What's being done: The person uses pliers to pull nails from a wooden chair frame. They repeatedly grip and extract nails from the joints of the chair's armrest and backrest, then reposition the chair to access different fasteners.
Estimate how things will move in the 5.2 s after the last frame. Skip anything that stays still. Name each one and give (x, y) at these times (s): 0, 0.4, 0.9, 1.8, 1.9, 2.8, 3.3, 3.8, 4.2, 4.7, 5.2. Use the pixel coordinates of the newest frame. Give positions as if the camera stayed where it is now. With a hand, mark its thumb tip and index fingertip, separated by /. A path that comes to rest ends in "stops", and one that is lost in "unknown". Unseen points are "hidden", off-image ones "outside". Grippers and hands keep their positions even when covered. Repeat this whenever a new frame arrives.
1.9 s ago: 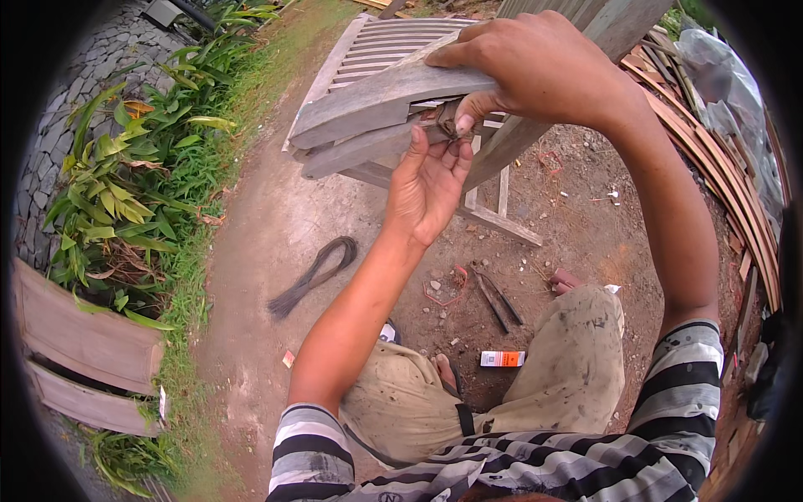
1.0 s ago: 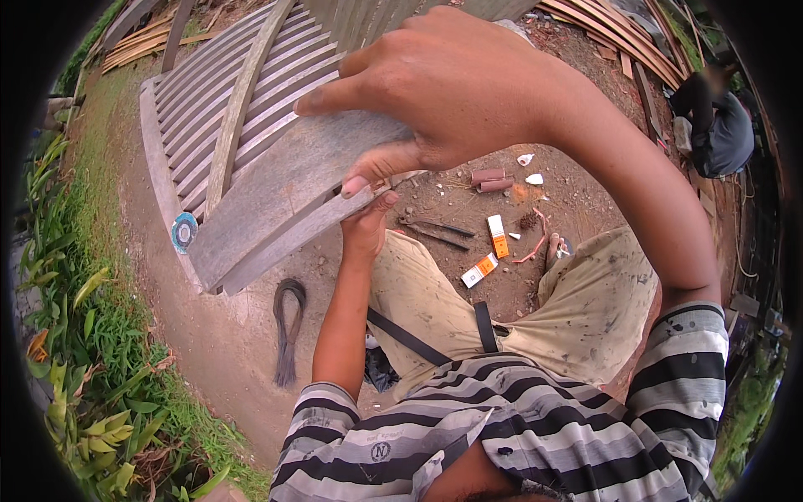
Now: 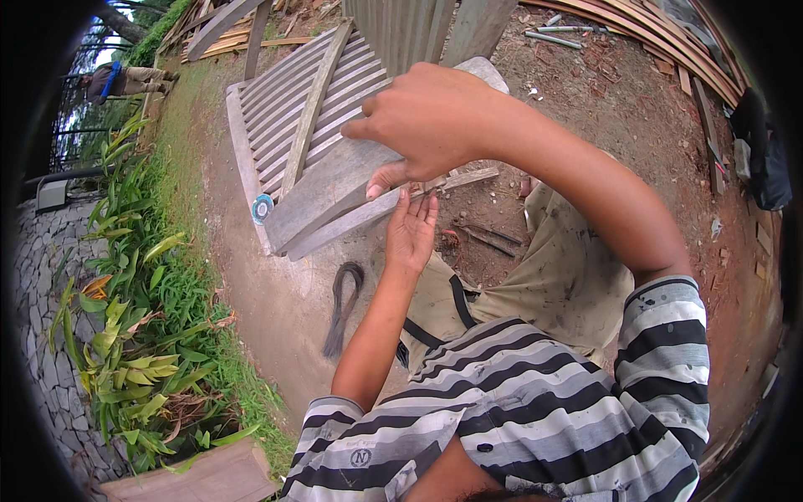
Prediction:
rusty pincer pliers: (484, 235) (484, 235) (484, 235) (484, 235) (484, 235) (484, 235) (484, 235) (484, 235) (484, 235) (484, 235) (527, 236)
curved wooden chair armrest: (364, 163) (348, 165) (348, 151) (267, 166) (249, 173) (307, 152) (315, 154) (315, 173) (301, 178) (316, 158) (373, 121)
wooden armrest support strut with metal bracket: (358, 221) (356, 217) (356, 219) (323, 201) (314, 216) (311, 233) (321, 224) (336, 174) (339, 172) (349, 182) (342, 197)
left hand: (401, 190)/(412, 183) (406, 182)/(412, 180) (395, 186)/(411, 181) (232, 222)/(249, 188) (220, 222)/(239, 175) (225, 185)/(262, 146) (262, 188)/(277, 151) (345, 178)/(324, 146) (347, 179)/(335, 146) (364, 191)/(333, 146) (333, 192)/(321, 162)
right hand: (382, 189)/(368, 129) (354, 123)/(348, 99) (430, 193)/(442, 196) (373, 196)/(385, 187) (356, 200)/(368, 192) (328, 197)/(342, 188) (335, 190)/(348, 185) (354, 181)/(371, 188) (352, 178)/(379, 185) (632, 172)/(625, 174) (526, 232)/(530, 230)

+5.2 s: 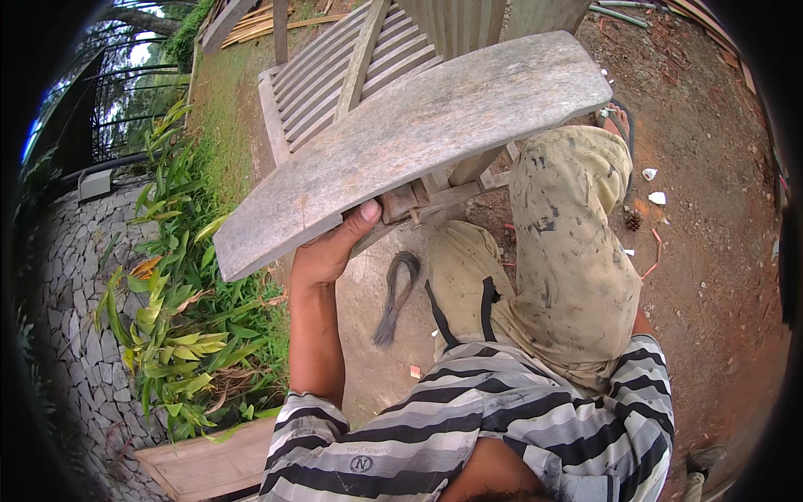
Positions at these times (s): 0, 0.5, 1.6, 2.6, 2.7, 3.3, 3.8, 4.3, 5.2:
rusty pincer pliers: (610, 274) (669, 278) (486, 278) (478, 300) (478, 298) (503, 295) (520, 288) stops
curved wooden chair armrest: (408, 136) (391, 168) (395, 166) (411, 176) (402, 173) (394, 169) (403, 174) (408, 176) (395, 166)
wooden armrest support strut with metal bracket: (383, 213) (412, 220) (345, 254) (359, 251) (351, 253) (344, 254) (349, 250) (355, 253) (333, 262)
left hand: (371, 209)/(357, 169) (404, 206)/(397, 175) (449, 183)/(451, 146) (471, 194)/(472, 154) (463, 194)/(471, 155) (452, 188)/(459, 154) (459, 193)/(473, 160) (468, 195)/(477, 165) (447, 194)/(447, 157)
right hand: (593, 234)/(597, 231) (668, 278)/(668, 264) (513, 333)/(502, 266) (494, 319)/(519, 263) (497, 330)/(498, 265) (485, 365)/(508, 272) (494, 387)/(487, 346) (512, 396)/(505, 361) (492, 366)/(501, 303)

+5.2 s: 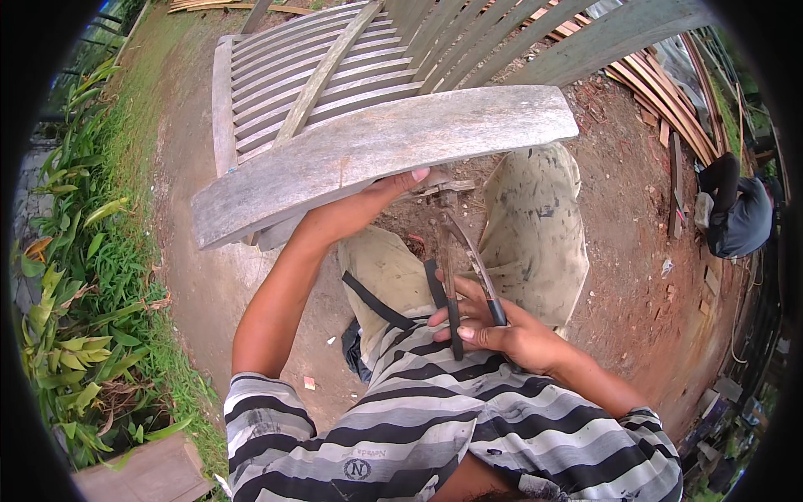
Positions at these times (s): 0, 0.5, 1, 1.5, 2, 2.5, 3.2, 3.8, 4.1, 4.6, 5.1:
left hand: (432, 174)/(416, 150) (438, 176)/(422, 149) (436, 171)/(420, 145) (433, 174)/(413, 138) (436, 176)/(413, 141) (437, 171)/(421, 146) (432, 170)/(417, 139) (430, 170)/(414, 139) (425, 168)/(409, 138) (420, 171)/(405, 139) (417, 170)/(402, 135)
right hand: (459, 332)/(447, 283) (457, 337)/(440, 294) (457, 332)/(434, 276) (464, 332)/(474, 252) (460, 324)/(460, 264) (473, 307)/(441, 304) (453, 325)/(454, 266) (493, 309)/(427, 272) (470, 323)/(424, 267) (454, 319)/(461, 249) (493, 313)/(423, 262)

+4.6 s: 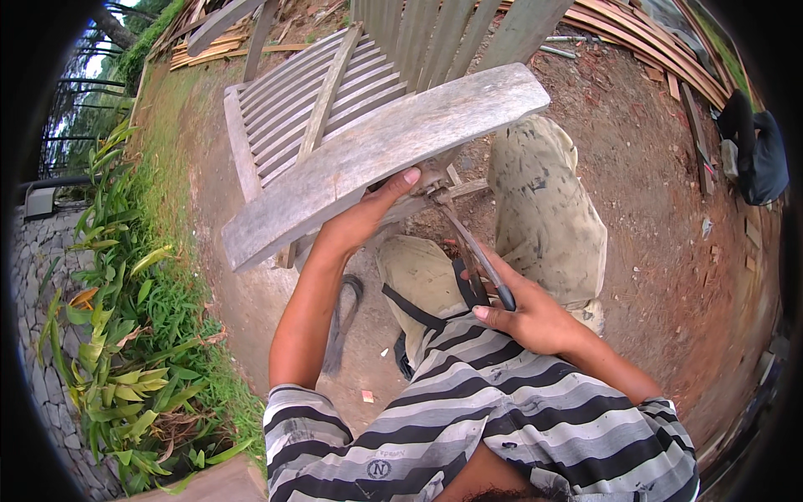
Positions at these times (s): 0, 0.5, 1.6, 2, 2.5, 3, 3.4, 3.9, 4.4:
curved wooden chair armrest: (374, 148) (375, 145) outside outside outside (516, 14) outside (296, 126) (323, 155)
wooden armrest support strut with metal bracket: (309, 246) (308, 244) (364, 236) (357, 227) (349, 238) (361, 233) (335, 220) (342, 217) (344, 226)
left hand: (416, 175)/(402, 150) (413, 175)/(399, 146) outside unknown
right hand: (475, 309)/(472, 240) (501, 294)/(435, 259) (437, 242)/(434, 213) (397, 202)/(399, 211) (398, 209)/(401, 214) (399, 194)/(406, 196) (347, 205)/(366, 167) (374, 193)/(376, 179) (378, 184)/(377, 171)

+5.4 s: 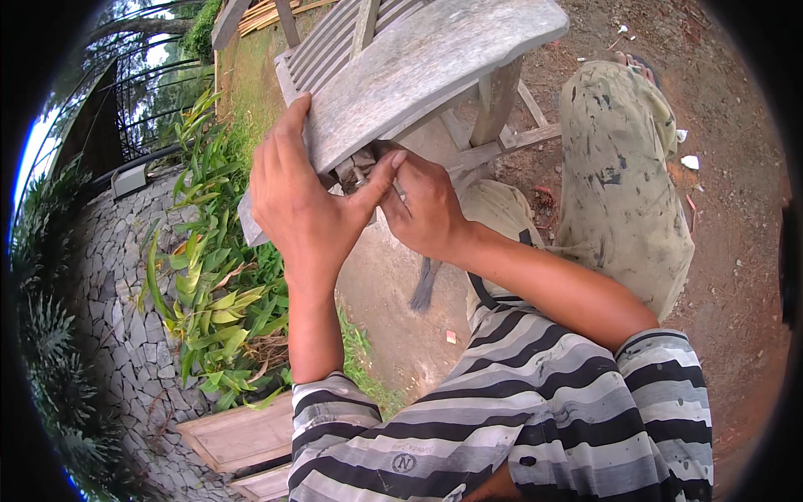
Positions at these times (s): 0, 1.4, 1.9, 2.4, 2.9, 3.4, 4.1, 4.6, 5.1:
curved wooden chair armrest: (408, 75) (347, 204) (357, 215) (349, 197) (394, 208) (370, 225) (400, 174) (384, 130) (353, 155)
wooden armrest support strut with metal bracket: (358, 173) hidden hidden hidden hidden hidden hidden (391, 183) (422, 167)
left hand: (389, 157)/(302, 99) (302, 210)/(241, 181) (307, 229)/(231, 202) (329, 230)/(235, 200) (333, 208)/(259, 198) (312, 218)/(257, 212) (359, 207)/(278, 183) (382, 170)/(316, 126) (398, 156)/(326, 121)
right hand: (373, 185)/(366, 154) (373, 224)/(350, 160) (368, 234)/(340, 183) (381, 222)/(363, 166) (369, 231)/(343, 189) (387, 229)/(366, 179) (377, 235)/(359, 202) (399, 198)/(389, 174) (631, 332)/(627, 294)

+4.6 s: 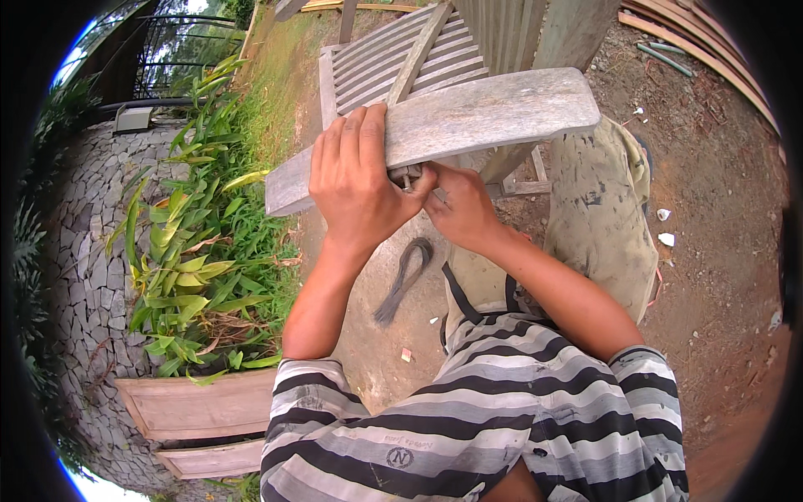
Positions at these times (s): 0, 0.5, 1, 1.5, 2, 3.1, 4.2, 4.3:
rusty pincer pliers: hidden (559, 316) (555, 294) (400, 104) (397, 96) (567, 194) (489, 247) (490, 248)
curved wooden chair armrest: (433, 125) (401, 137) (397, 131) (395, 133) (393, 136) (406, 150) (420, 152) (421, 152)
wooden armrest support strut with metal bracket: (408, 179) (449, 167) hidden hidden hidden (376, 202) stops
left hand: (417, 159)/(381, 102) (436, 151)/(394, 100) (447, 143)/(398, 95) (446, 147)/(395, 98) (442, 154)/(393, 101) (445, 145)/(504, 107) (464, 142)/(518, 128) (465, 142)/(518, 128)
right hand: (419, 190)/(417, 167) (595, 355)/(597, 318) (572, 345)/(581, 301) (474, 159)/(461, 110) (465, 155)/(465, 116) (500, 241)/(528, 201) (507, 328)/(506, 237) (507, 329)/(509, 238)

